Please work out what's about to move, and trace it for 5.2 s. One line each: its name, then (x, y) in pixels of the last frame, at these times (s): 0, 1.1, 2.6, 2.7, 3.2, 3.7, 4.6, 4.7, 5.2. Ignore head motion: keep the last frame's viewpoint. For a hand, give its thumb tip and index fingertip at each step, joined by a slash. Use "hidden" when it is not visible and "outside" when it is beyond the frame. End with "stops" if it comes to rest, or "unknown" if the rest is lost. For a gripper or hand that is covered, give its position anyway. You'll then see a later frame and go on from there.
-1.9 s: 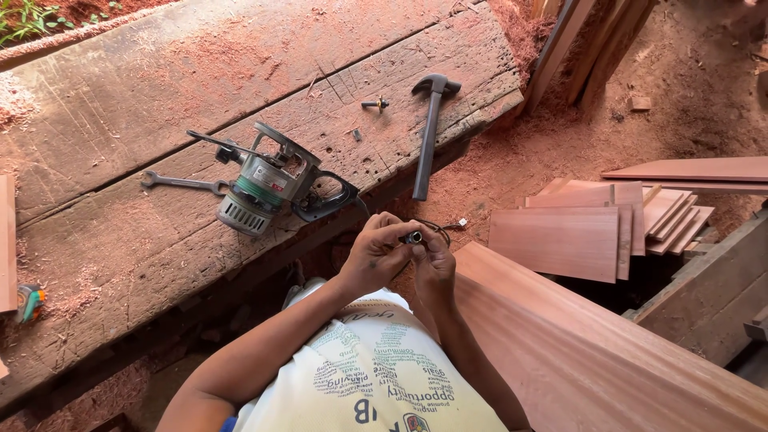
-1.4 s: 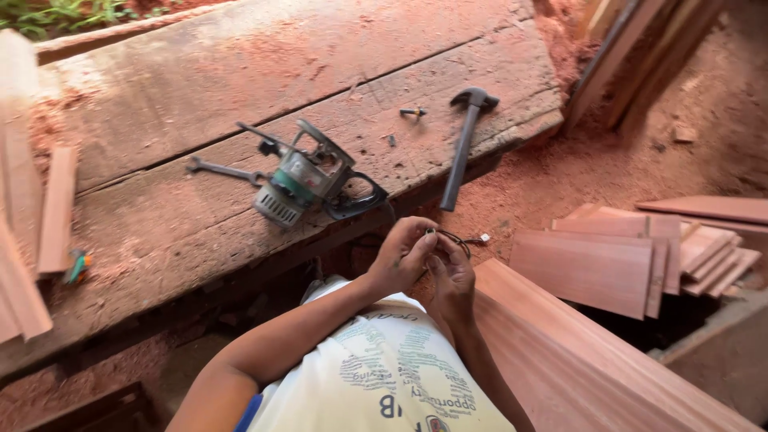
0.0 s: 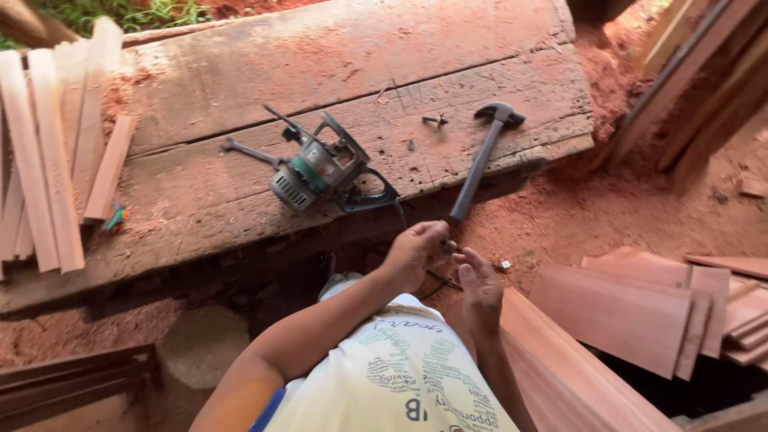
small metal router collet with bit: (449, 246) (471, 239) (431, 167) (426, 164) (463, 182) (453, 183) (441, 178) (440, 176) (433, 180)
open-end steel wrench: (253, 154) (253, 154) (228, 127) (255, 132) (416, 165) (420, 176) hidden hidden hidden
left hand: (436, 224)/(439, 225) (474, 227)/(473, 230) (239, 136)/(250, 142) (313, 159)/(318, 159) (424, 184)/(448, 170) (435, 188)/(452, 176) (433, 189)/(444, 179) (433, 189)/(443, 180) (426, 187)/(441, 166)
right hand: (466, 267)/(465, 250) (474, 247)/(470, 235) (437, 176)/(435, 164) (431, 173)/(429, 162) (465, 196)/(467, 177) (461, 204)/(466, 186) (445, 202)/(457, 185) (445, 200)/(456, 182) (441, 193)/(444, 174)

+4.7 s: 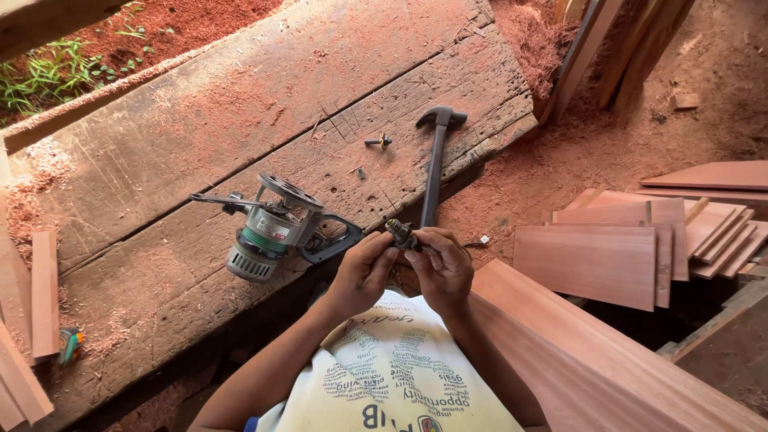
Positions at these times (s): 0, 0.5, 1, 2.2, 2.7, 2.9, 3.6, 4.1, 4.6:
small metal router collet with bit: (400, 233) (393, 236) (403, 239) (463, 270) (477, 282) (482, 282) stops
open-end steel wrench: hidden hidden hidden hidden (435, 292) (441, 294) (444, 291) (448, 289) (453, 287)
left hand: (395, 252)/(404, 239) (388, 249)/(397, 222) (389, 250)/(399, 223) (452, 278)/(463, 249) (473, 295)/(482, 267) (480, 298)/(491, 271) (485, 294)/(488, 269) (491, 303)/(505, 269) (489, 292)/(499, 268)
right hand: (412, 253)/(418, 234) (406, 244)/(404, 224) (414, 240)/(410, 218) (466, 277)/(462, 253) (480, 287)/(474, 265) (485, 286)/(477, 267) (498, 283)/(483, 266) (499, 280)/(482, 267) (498, 276)/(482, 268)

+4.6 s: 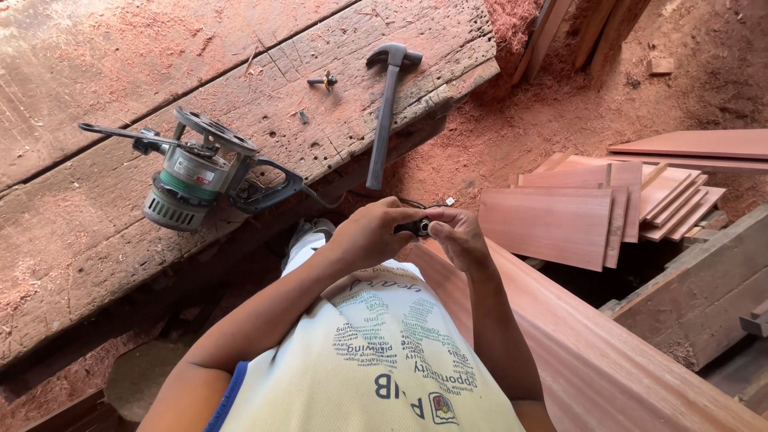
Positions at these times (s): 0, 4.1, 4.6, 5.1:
small metal router collet with bit: (421, 227) hidden (479, 62) (525, 32)
open-end steel wrench: (374, 232) hidden (471, 52) (519, 20)
right hand: (435, 224)/(421, 216) (465, 215)/(461, 226) (472, 216)/(463, 225) (512, 209)/(499, 214)

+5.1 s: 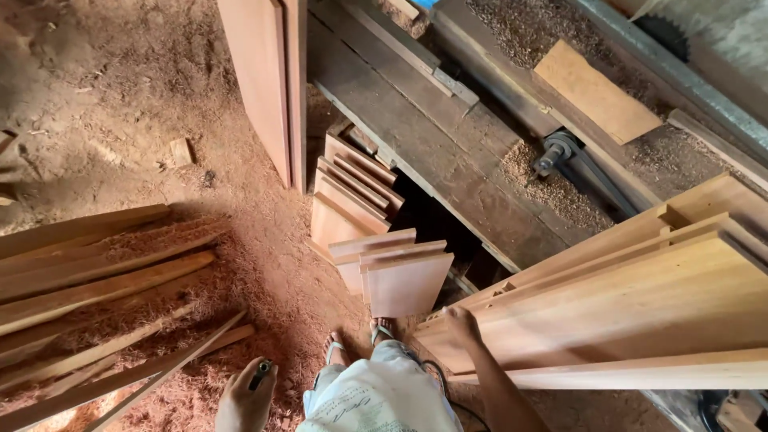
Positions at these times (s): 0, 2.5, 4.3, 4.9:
dark claw hammer: hidden outside (580, 109) (577, 92)
left hand: (273, 373)/(265, 365) (457, 318)/(461, 310) unknown
right hand: (444, 307)/(448, 316) outside (602, 87)/(611, 90) (574, 100)/(580, 105)

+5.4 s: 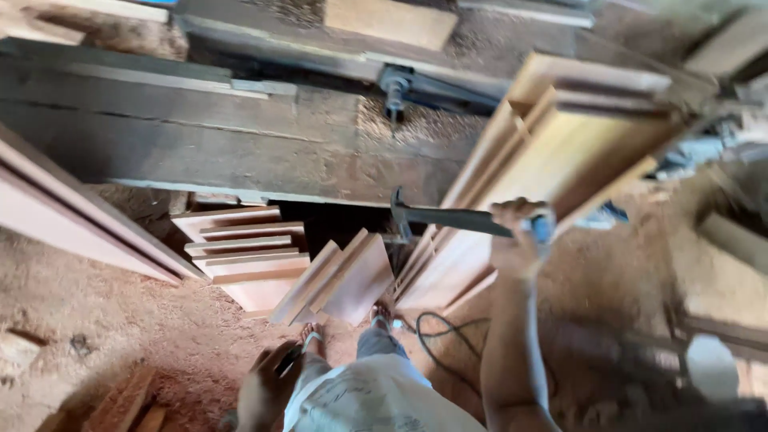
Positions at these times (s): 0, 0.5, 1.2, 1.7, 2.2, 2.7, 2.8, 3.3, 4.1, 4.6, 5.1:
small metal router collet with bit: (294, 352) (434, 325) outside outside outside outside outside outside outside outside outside
open-end steel wrench: hidden (403, 295) outside outside outside outside outside outside outside outside outside
dark claw hammer: (456, 218) (593, 332) outside outside outside outside outside outside outside outside outside
left hand: (299, 360)/(295, 344) (432, 332)/(441, 318) outside outside outside outside outside outside outside outside outside
right hand: (516, 221)/(522, 214) (668, 396)/(651, 378) outside outside outside outside outside outside outside outside outside

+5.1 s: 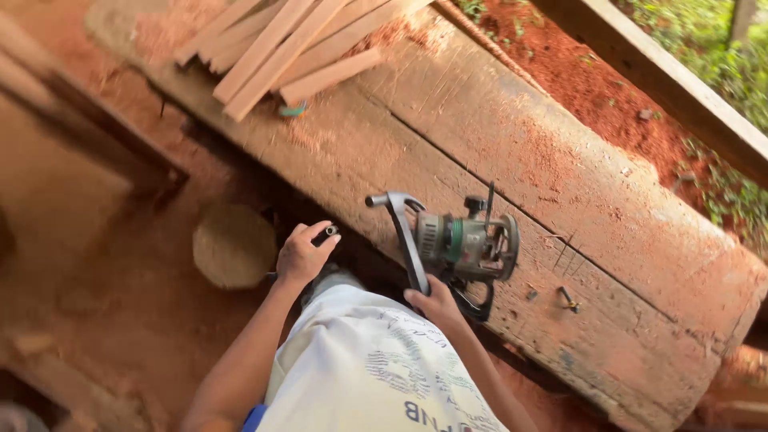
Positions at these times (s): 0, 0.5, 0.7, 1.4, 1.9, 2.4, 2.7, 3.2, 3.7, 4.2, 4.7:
small metal router collet with bit: (329, 230) (284, 188) (320, 213) (360, 191) (377, 211) (345, 195) (378, 212) (288, 164) (198, 193) (209, 183) (235, 172)
open-end steel wrench: (300, 256) (243, 196) (280, 209) (324, 189) (340, 198) (306, 190) hidden hidden hidden hidden hidden
dark claw hammer: (409, 246) (405, 152) stops
short wooden strip: (331, 76) (331, 76) (331, 76) (331, 76) (331, 76) (331, 76) (331, 76) (331, 76) (317, 86) (357, 132) (360, 139)
left hand: (336, 237)/(328, 222) (285, 200)/(286, 185) (318, 220)/(323, 206) (361, 200)/(366, 188) (372, 221)/(382, 206) (347, 207)/(354, 192) (375, 220)/(386, 211) (291, 173)/(293, 164) (203, 197)/(203, 187) (210, 188)/(212, 179) (236, 179)/(238, 169)
right hand: (408, 289)/(413, 284) (368, 227)/(383, 225) (356, 243)/(362, 240) (380, 248)/(382, 246) (388, 235)/(386, 230) (391, 232)/(389, 229) (381, 213)/(372, 211) (348, 210)/(347, 199) (339, 123)/(336, 130) (372, 174)/(372, 181) (372, 181)/(384, 192)

